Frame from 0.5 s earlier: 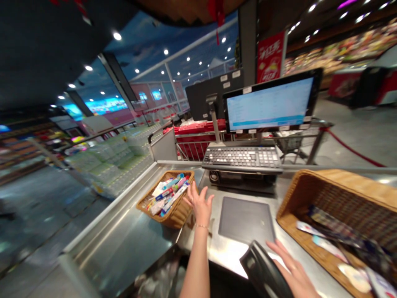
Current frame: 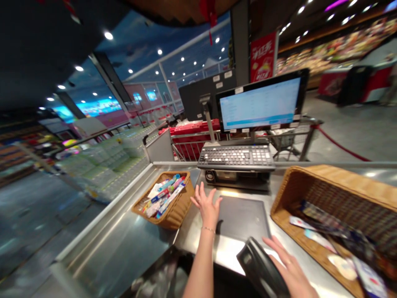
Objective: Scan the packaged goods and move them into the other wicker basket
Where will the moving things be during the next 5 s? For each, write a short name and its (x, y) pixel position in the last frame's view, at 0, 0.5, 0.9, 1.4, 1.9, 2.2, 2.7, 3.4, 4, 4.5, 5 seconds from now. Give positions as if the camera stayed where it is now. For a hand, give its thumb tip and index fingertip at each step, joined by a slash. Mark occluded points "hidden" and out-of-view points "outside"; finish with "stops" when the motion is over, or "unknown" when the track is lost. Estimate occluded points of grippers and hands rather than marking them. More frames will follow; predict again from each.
black handheld barcode scanner: (259, 266) (262, 270) (266, 266) (276, 263) (288, 262) (296, 262) (306, 264) (302, 263) (296, 261) (291, 260) (292, 259)
slim white package with blue end: (303, 224) (303, 224) (303, 224) (303, 224) (303, 224) (303, 224) (304, 224) (306, 224) (309, 229) (285, 207) (264, 195)
left hand: (219, 198)/(216, 191) (231, 201)/(229, 194) (245, 205)/(244, 197) (263, 213)/(262, 204) (286, 222)/(286, 211) (301, 230)/(300, 218) (310, 230)/(312, 222) (301, 224)/(301, 220) (291, 227)/(296, 221) (267, 208)/(270, 204) (250, 198)/(253, 194)
right hand: (269, 276)/(259, 256) (277, 285)/(261, 258) (282, 289)/(266, 260) (291, 281)/(274, 251) (301, 279)/(284, 244) (307, 278)/(292, 244) (319, 282)/(302, 246) (318, 281)/(299, 245) (314, 280)/(293, 244) (295, 272)/(287, 246) (304, 275)/(290, 245)

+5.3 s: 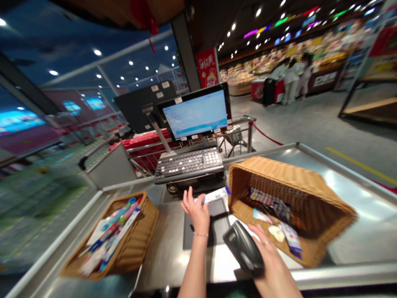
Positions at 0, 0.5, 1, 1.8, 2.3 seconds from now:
black handheld barcode scanner: (243, 248) (242, 249) (239, 248) (231, 259) (222, 268)
slim white package with blue end: (214, 196) (210, 194) (205, 194) (198, 196) (191, 198)
left hand: (204, 202)/(205, 197) (199, 201)/(200, 197) (194, 202)/(195, 197) (187, 204)/(188, 199) (181, 208)/(181, 202)
right hand: (254, 260)/(242, 236) (247, 258)/(238, 243) (248, 258)/(238, 238) (240, 276)/(228, 248) (233, 285)/(222, 260)

